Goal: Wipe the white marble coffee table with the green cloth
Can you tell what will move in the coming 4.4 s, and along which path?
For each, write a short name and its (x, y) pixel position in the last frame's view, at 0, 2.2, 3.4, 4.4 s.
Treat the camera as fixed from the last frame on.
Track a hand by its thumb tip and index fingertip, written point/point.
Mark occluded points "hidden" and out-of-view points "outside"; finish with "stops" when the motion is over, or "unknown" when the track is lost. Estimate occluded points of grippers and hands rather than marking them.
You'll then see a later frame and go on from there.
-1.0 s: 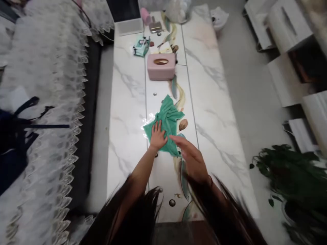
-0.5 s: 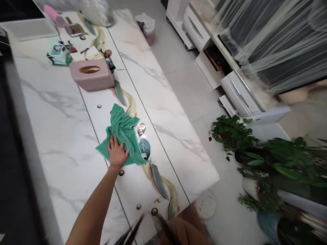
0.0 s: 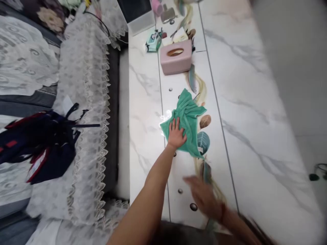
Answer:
green cloth: (185, 123) (150, 175) (266, 133) (148, 149)
right hand: (183, 165)/(180, 153) (144, 179)/(139, 174) (278, 135)/(282, 121) (149, 149)/(146, 147)

